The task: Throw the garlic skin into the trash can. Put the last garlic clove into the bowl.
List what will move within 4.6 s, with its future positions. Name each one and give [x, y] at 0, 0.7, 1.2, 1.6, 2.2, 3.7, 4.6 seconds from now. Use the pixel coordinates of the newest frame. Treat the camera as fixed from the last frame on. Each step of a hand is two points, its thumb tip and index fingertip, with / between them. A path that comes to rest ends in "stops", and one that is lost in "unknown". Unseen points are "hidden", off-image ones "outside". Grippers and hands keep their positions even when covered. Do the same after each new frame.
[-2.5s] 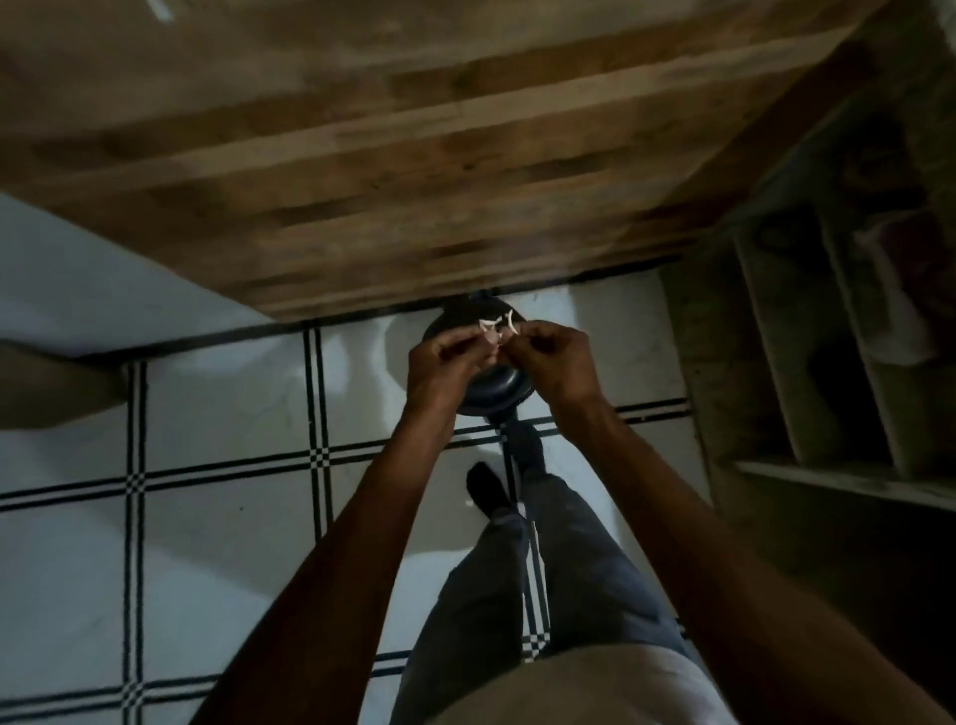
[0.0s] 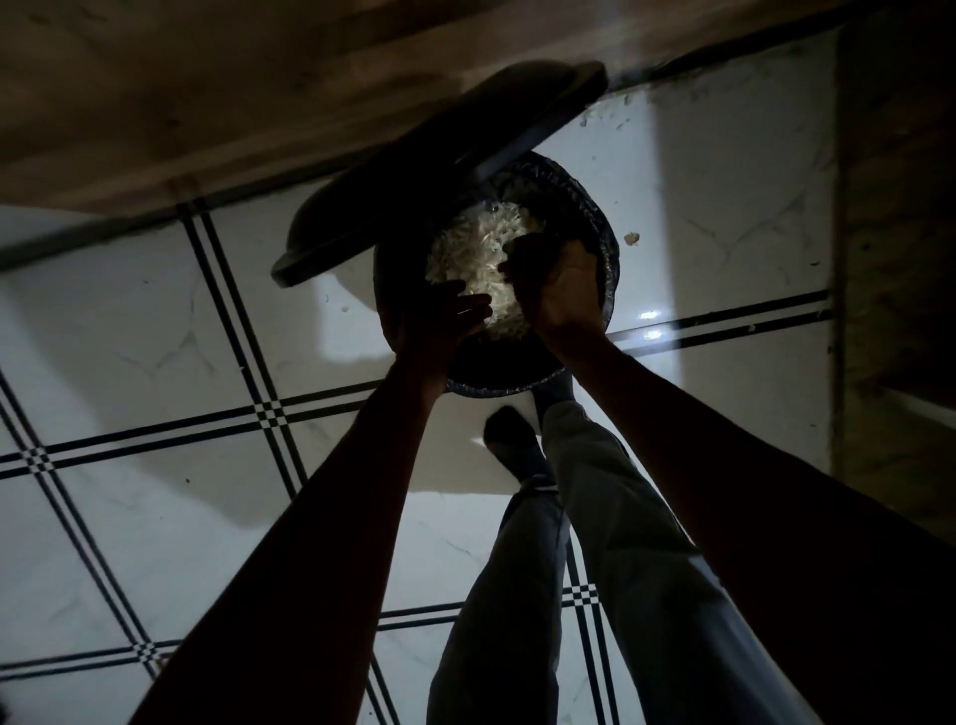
left hand: [447, 310]/[482, 307] [899, 342]/[881, 330] unknown
right hand: [524, 261]/[521, 251] outside unknown

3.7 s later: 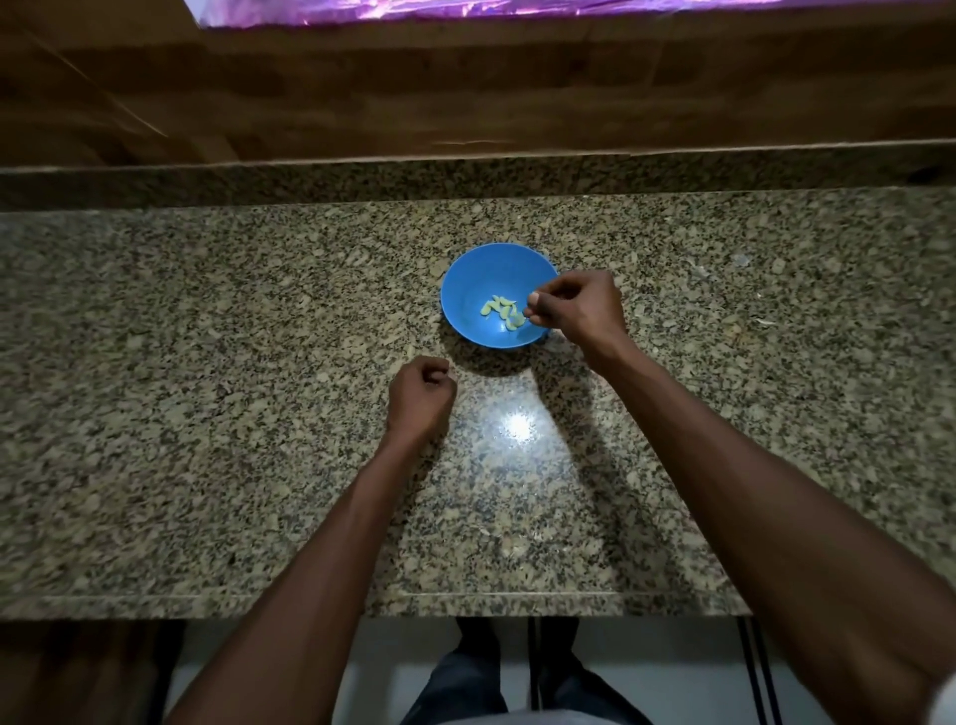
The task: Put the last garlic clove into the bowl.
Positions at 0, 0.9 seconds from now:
blue plastic bowl: [499, 296] [495, 316]
left hand: [443, 376]/[446, 366] [444, 322]/[434, 315]
right hand: [535, 300]/[540, 301] [551, 309]/[573, 294]

